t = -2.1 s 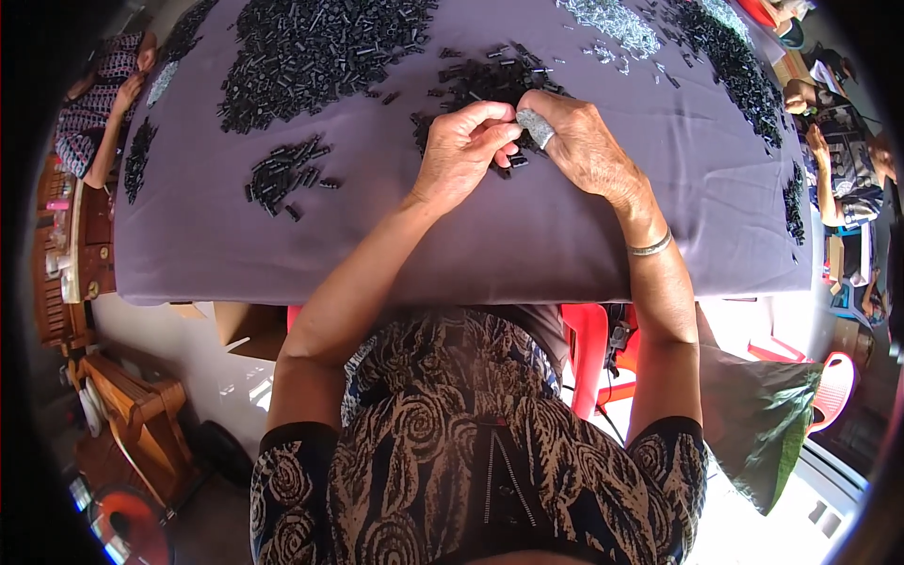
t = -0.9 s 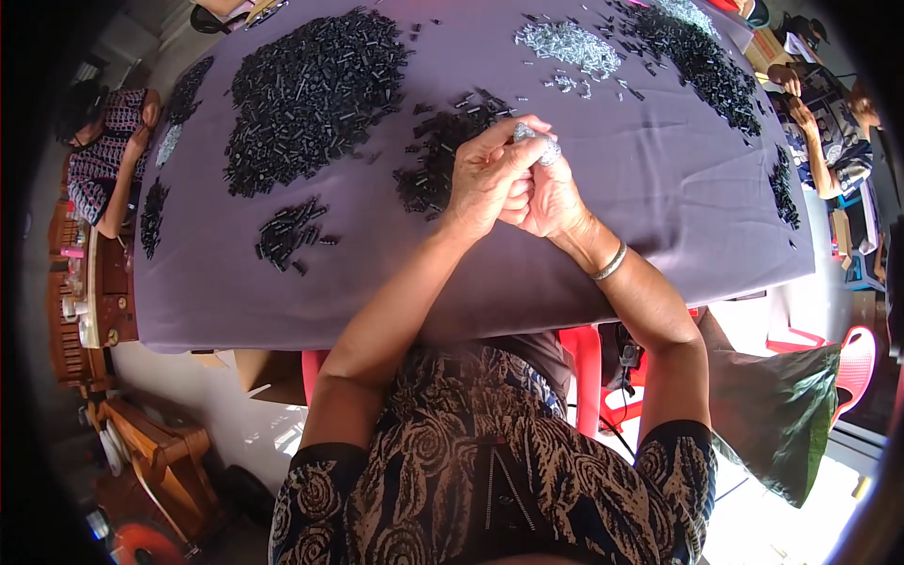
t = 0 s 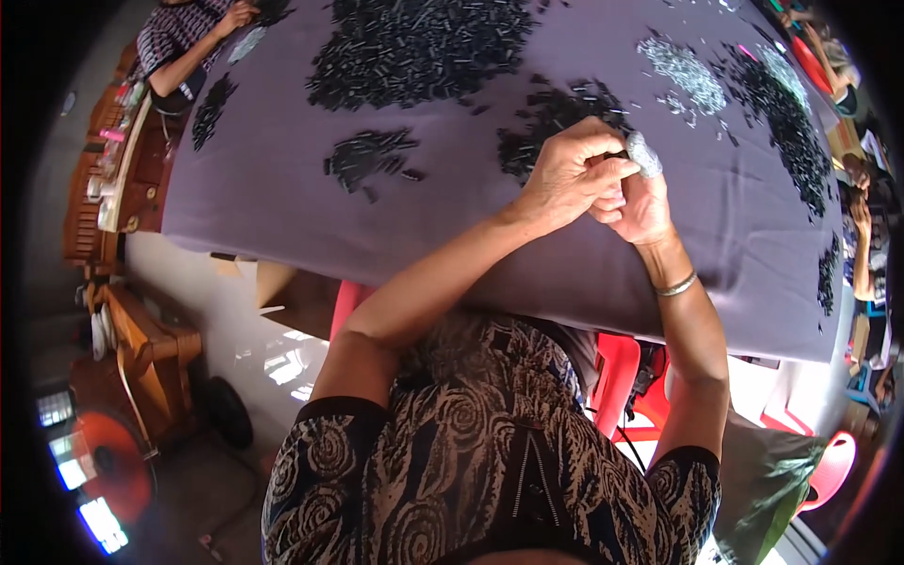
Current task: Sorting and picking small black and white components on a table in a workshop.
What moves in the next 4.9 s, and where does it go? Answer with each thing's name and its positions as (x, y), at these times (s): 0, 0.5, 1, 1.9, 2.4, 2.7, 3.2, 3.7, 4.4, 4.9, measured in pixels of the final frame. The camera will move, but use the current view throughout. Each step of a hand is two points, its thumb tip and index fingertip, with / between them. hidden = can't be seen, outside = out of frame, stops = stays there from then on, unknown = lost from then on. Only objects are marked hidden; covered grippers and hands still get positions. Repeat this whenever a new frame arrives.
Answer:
left hand: (631, 167)/(630, 158) (410, 161)/(406, 142) (530, 190)/(536, 172) (591, 143)/(597, 137) (587, 148)/(594, 135) (580, 144)/(591, 132) (592, 159)/(601, 146) stops
right hand: (646, 135)/(606, 171) (644, 126)/(644, 165) (599, 177)/(603, 178) (608, 161)/(616, 138) (607, 164)/(611, 133) (666, 144)/(667, 138) (659, 161)/(659, 154) (624, 158)/(622, 155) (619, 188)/(618, 180) (620, 189)/(616, 181)

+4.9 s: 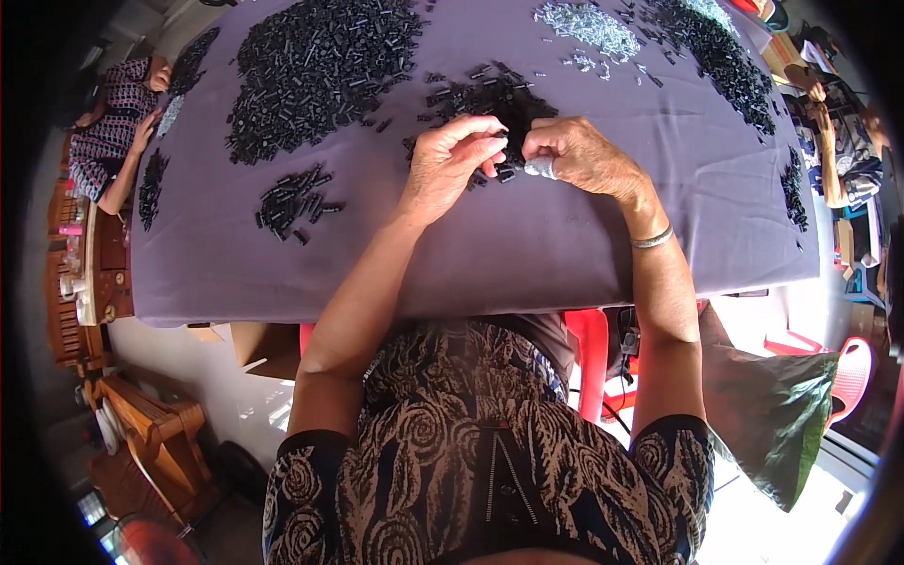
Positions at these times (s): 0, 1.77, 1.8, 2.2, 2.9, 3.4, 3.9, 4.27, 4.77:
small black plastic piece: (503, 136) (504, 138) (504, 139) (503, 140) (515, 149) (513, 146) (509, 143) (509, 143) (495, 126)
left hand: (500, 144)/(504, 130) (503, 149)/(505, 133) (503, 149)/(505, 133) (501, 151)/(505, 134) (511, 159)/(518, 143) (509, 157)/(515, 141) (507, 153)/(513, 135) (505, 151)/(510, 135) (489, 135)/(497, 122)
right hand: (542, 166)/(536, 158) (544, 163)/(547, 156) (543, 164)/(545, 157) (529, 167)/(525, 158) (545, 147)/(528, 146) (532, 139)/(526, 138) (538, 148)/(522, 143) (538, 143)/(522, 139) (550, 134)/(547, 135)

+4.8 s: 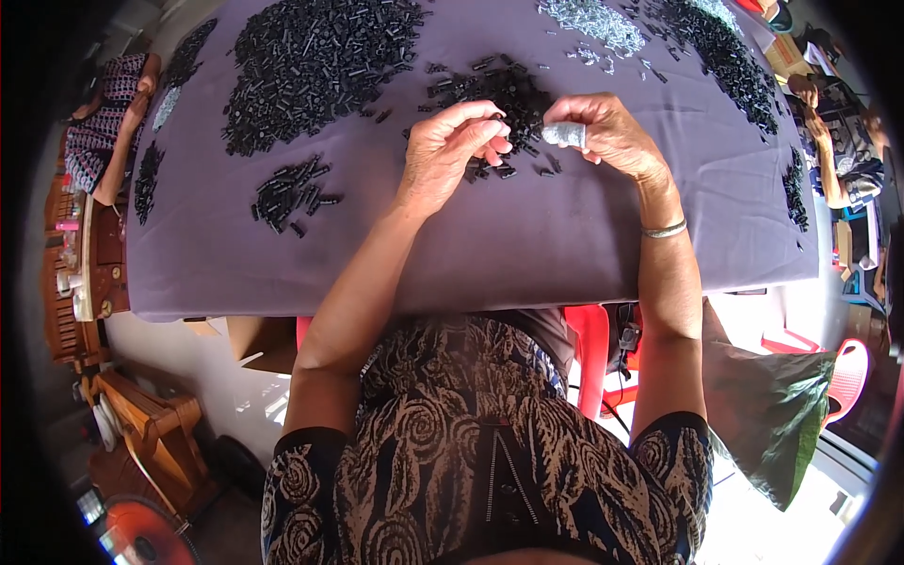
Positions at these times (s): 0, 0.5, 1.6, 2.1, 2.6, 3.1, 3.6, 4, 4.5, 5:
right hand: (555, 127)/(552, 128) (556, 153)/(557, 149) (552, 172)/(563, 160) (552, 146)/(557, 143) (557, 166)/(563, 155) (557, 167)/(564, 159) (533, 125)/(519, 108) (534, 125)/(517, 110) (540, 126)/(516, 113) (533, 126)/(512, 119)

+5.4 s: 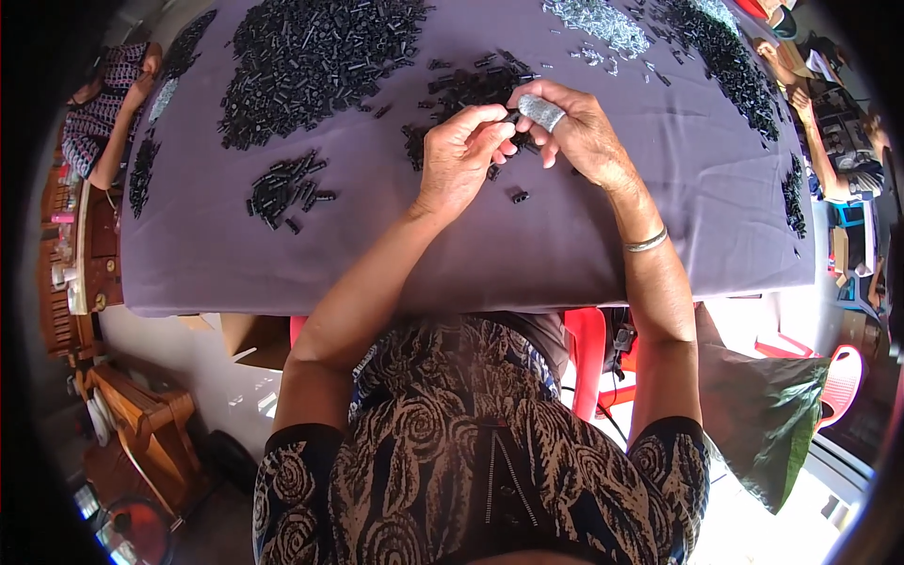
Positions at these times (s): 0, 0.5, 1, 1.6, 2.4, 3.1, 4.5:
small black plastic piece: (511, 117) (512, 123) (510, 115) (531, 125) (532, 122) (533, 120) (536, 114)
left hand: (507, 128)/(510, 119) (513, 133)/(519, 125) (511, 126)/(513, 111) (526, 134)/(531, 116) (548, 102)/(552, 103) (506, 83)/(539, 92) (528, 123)/(527, 111)
right hand: (529, 109)/(517, 108) (533, 125)/(527, 118) (548, 85)/(540, 126) (542, 104)/(539, 149) (552, 92)/(541, 146) (557, 87)/(545, 144) (549, 100)/(526, 134)

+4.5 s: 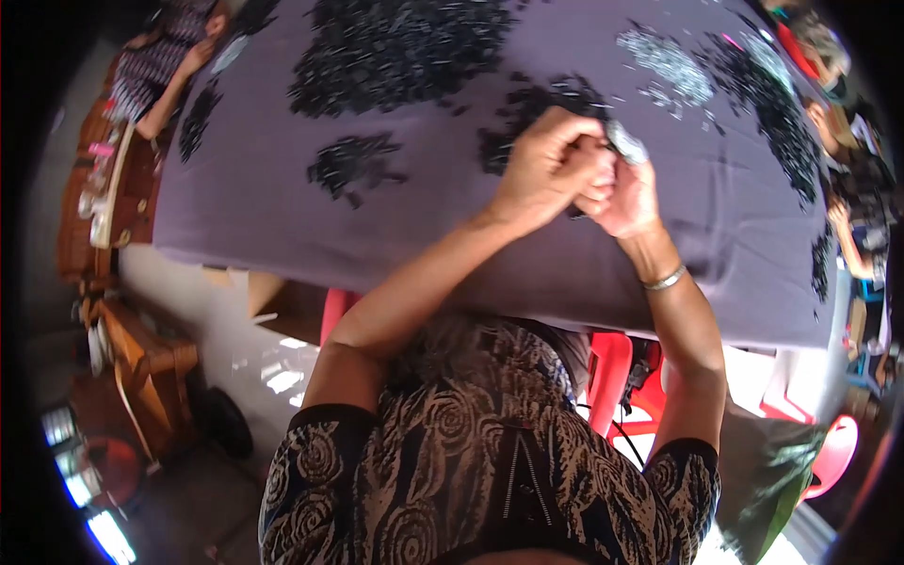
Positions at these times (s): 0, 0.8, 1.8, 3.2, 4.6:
left hand: (598, 150)/(598, 138) (363, 150)/(356, 135) (552, 184)/(558, 172) (575, 147)/(580, 131) (583, 153)/(579, 138)
right hand: (619, 132)/(593, 159) (604, 166)/(607, 167) (578, 223)/(579, 209) (637, 103)/(638, 94) (595, 137)/(588, 132)

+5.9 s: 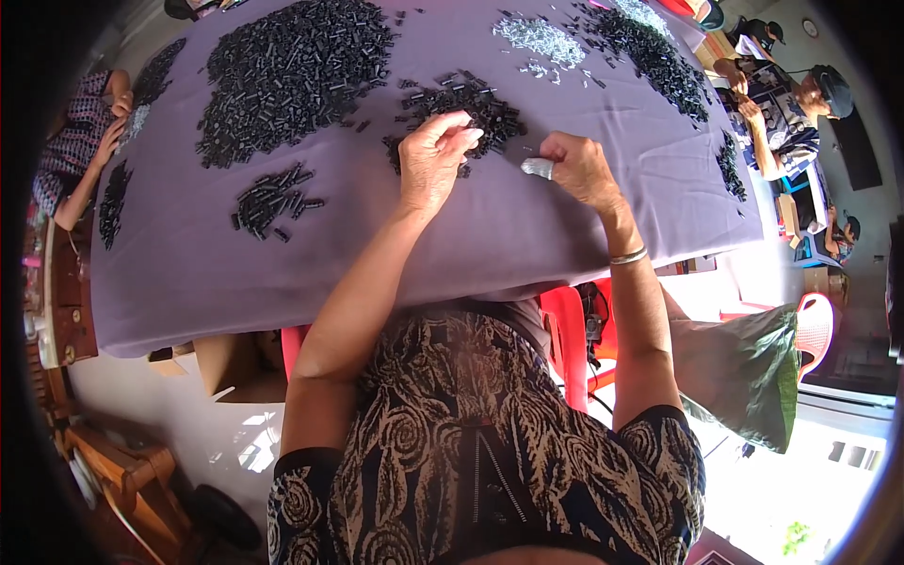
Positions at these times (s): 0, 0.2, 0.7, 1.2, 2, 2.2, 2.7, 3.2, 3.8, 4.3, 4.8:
right hand: (536, 162)/(545, 157) (534, 165)/(543, 159) (528, 152)/(530, 147) (500, 137)/(499, 121) (512, 115)/(493, 139) (499, 119)/(487, 145) (500, 106)/(498, 122) (506, 112)/(495, 126) (490, 125)/(492, 135) (484, 131)/(487, 131) (520, 98)/(512, 133)

